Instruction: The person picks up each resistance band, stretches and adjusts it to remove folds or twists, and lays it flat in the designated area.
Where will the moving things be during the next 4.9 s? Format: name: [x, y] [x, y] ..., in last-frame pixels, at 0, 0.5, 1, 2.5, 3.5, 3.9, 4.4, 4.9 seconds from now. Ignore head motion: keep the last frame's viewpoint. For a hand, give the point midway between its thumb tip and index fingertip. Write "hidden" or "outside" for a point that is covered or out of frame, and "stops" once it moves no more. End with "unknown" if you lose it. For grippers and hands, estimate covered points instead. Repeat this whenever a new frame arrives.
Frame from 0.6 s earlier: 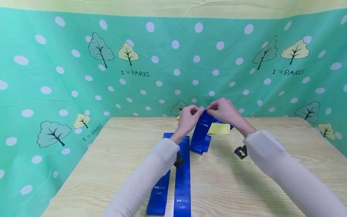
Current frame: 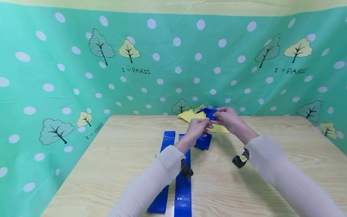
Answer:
blue resistance band: [204, 137] [207, 138] [205, 138] [213, 140] [211, 156] [207, 166] [204, 169] [203, 171]
left hand: [210, 122] [210, 125] [207, 129] [215, 169] [215, 201] [212, 207] [203, 214] [201, 216]
right hand: [214, 112] [213, 126] [214, 130] [214, 114] [212, 121] [203, 128] [198, 131] [194, 132]

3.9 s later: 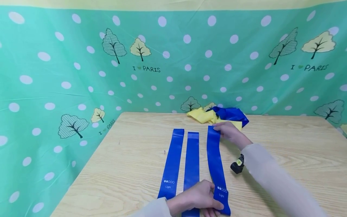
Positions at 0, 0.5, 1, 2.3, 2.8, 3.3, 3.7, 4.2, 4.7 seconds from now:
yellow resistance band: [230, 124] [230, 124] [230, 124] [230, 124] [230, 124] [230, 124] [229, 126] [222, 128] [221, 126]
left hand: [221, 207] [211, 214] [210, 216] [209, 215] [208, 208] [210, 185] [210, 167] [213, 150] [214, 133]
right hand: [212, 127] [207, 129] [203, 130] [205, 132] [212, 124] [239, 125] [238, 124] [226, 128] [214, 136]

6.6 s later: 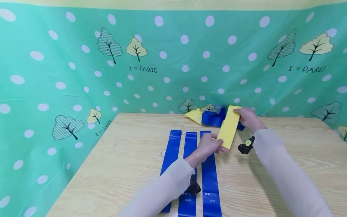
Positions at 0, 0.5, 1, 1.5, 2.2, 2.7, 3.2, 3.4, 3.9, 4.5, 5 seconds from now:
yellow resistance band: [229, 127] [235, 137] [234, 147] [232, 146] [228, 133] [229, 134] [232, 141] [233, 144] [232, 153] [230, 166] [228, 171]
left hand: [222, 141] [229, 165] [230, 183] [217, 182] [200, 156] [190, 142] [189, 141] [190, 137] [197, 121] [213, 126] [216, 131]
right hand: [232, 109] [238, 108] [239, 110] [243, 111] [263, 104] [265, 117] [265, 130] [267, 139] [264, 175] [243, 210] outside

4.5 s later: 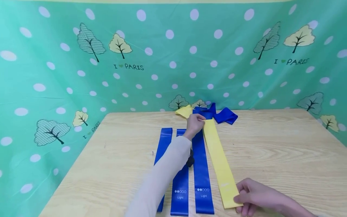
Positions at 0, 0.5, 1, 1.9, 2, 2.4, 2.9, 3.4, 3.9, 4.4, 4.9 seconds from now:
yellow resistance band: [220, 162] [218, 165] [217, 167] [215, 170] stops
blue resistance band: [205, 112] [205, 112] [205, 112] [205, 112] [205, 112] [205, 112] [203, 114] [199, 108] [197, 106] stops
left hand: [203, 122] [206, 127] [203, 127] [194, 124] [193, 123] [190, 123] [188, 124] [191, 116] [197, 107] [193, 106] [192, 97]
right hand: [232, 203] [234, 210] [236, 211] [225, 150] [222, 143] [212, 124] [209, 122] [203, 109] [194, 104] [201, 108] [201, 118]

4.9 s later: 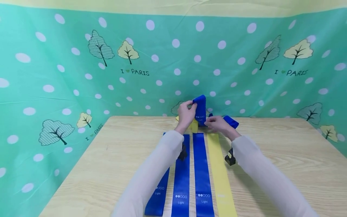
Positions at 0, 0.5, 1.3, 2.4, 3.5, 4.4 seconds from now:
blue resistance band: [200, 110] [203, 120] [206, 119] [214, 126] [225, 144] [237, 169]
left hand: [195, 102] [193, 110] [202, 122] [213, 137] [227, 178] outside
right hand: [204, 124] [207, 116] [211, 113] [215, 119] [226, 115] [232, 131]

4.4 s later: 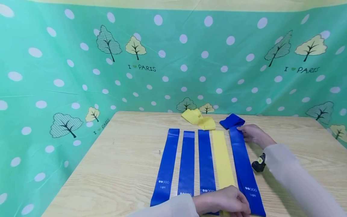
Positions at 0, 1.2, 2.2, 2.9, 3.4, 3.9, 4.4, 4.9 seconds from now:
blue resistance band: [232, 121] [231, 120] [241, 116] [241, 122] [237, 123] [237, 131] [244, 136] [241, 142]
left hand: [250, 215] [244, 211] [228, 154] [216, 132] [217, 134] [216, 145] [219, 158] [204, 153]
right hand: [238, 128] [231, 125] [233, 110] [218, 136] [224, 128] [231, 114] [240, 108] [251, 114]

